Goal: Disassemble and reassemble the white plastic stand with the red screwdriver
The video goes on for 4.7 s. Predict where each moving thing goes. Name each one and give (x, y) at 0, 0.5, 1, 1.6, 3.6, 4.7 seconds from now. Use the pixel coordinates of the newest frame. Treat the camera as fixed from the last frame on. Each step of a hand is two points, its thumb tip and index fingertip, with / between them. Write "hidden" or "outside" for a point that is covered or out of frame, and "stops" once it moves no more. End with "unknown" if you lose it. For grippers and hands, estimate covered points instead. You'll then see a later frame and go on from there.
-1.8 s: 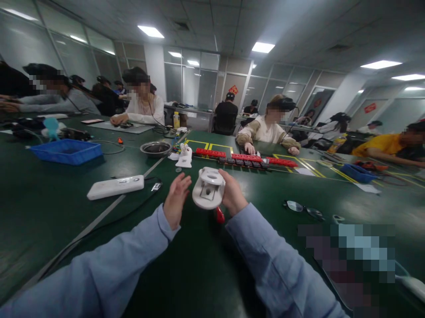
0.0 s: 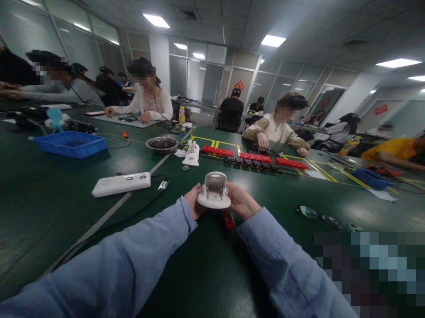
white plastic stand: (214, 192) (213, 209) (214, 233) (202, 261) (202, 261) hidden
left hand: (204, 183)/(216, 183) (205, 186)/(212, 185) (189, 179)/(193, 178) (190, 182)/(189, 186) (170, 176)/(186, 186) unknown
right hand: (219, 182)/(213, 185) (212, 183)/(213, 180) (217, 200)/(211, 195) (241, 205)/(236, 193) (218, 194)/(208, 210) (235, 203)/(240, 208)

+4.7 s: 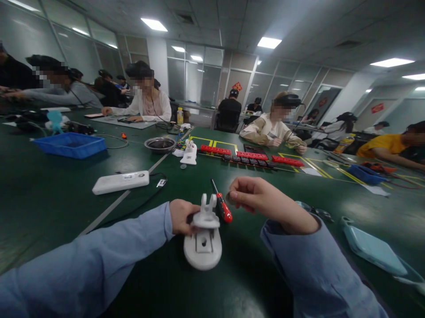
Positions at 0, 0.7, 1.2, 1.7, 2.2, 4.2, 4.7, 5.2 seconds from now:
white plastic stand: hidden (196, 216) (198, 224) (202, 235) stops
red screwdriver: (223, 205) (223, 205) (223, 205) (223, 205) (255, 174) hidden hidden (314, 189)
right hand: (228, 193)/(232, 199) (201, 208)/(200, 203) (207, 213)/(204, 196) (220, 189)/(225, 192) (250, 167)/(246, 163) unknown

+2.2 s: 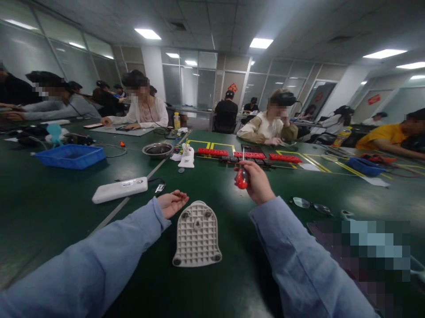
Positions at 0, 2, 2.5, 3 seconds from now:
red screwdriver: (242, 174) hidden hidden (289, 185)
left hand: (180, 198)/(178, 190) (206, 185)/(206, 175) (208, 187)/(205, 172) (212, 192)/(202, 167)

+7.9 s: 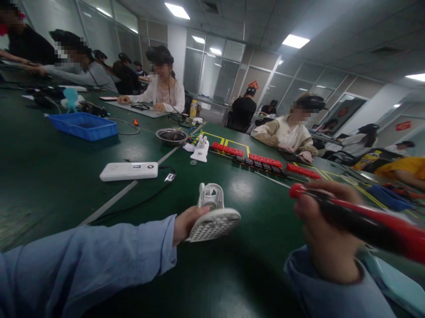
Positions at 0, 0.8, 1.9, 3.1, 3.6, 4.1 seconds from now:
white plastic stand: (212, 216) (211, 253) (214, 239) (235, 181) (218, 236) (202, 257)
red screwdriver: (319, 201) (241, 220) stops
small white plastic hinge bracket: (202, 188) (217, 218) (250, 190) (264, 200) stops
left hand: (208, 207)/(222, 214) (204, 250)/(225, 226) (206, 239)/(216, 188) unknown
right hand: (279, 196)/(287, 187) (233, 197)/(220, 198) (251, 183)/(246, 185) (238, 168)/(248, 162) (226, 203)/(226, 199) (257, 190)/(259, 184)

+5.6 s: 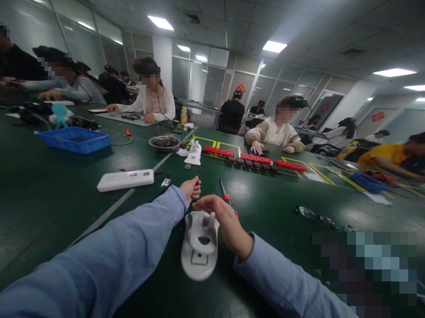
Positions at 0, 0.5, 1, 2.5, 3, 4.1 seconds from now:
white plastic stand: (200, 247) (200, 247) (200, 247) (202, 253) (210, 236) (208, 233)
small white plastic hinge bracket: (205, 219) (205, 218) (206, 219) hidden hidden (212, 208)
left hand: (201, 176)/(205, 178) (203, 178)/(207, 181) (204, 179)/(207, 181) (199, 188)/(201, 194) (202, 180)/(206, 183) (203, 203)/(204, 191)
right hand: (210, 202)/(196, 207) (205, 191)/(196, 222) (199, 199)/(196, 223) (197, 210)/(202, 224) (206, 200)/(204, 213) (238, 177)/(234, 182)

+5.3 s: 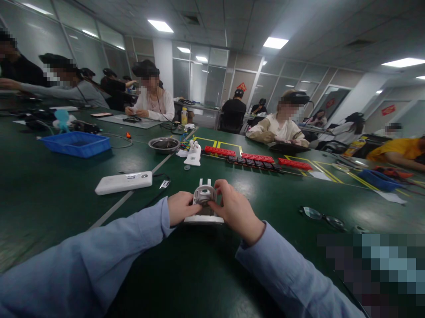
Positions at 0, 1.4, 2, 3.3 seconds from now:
white plastic stand: (205, 207) (211, 232) stops
red screwdriver: (235, 209) (235, 209) (249, 177) (381, 205)
right hand: (212, 202)/(213, 191) (219, 207)/(217, 196) (251, 171)/(246, 165) outside/(379, 186)

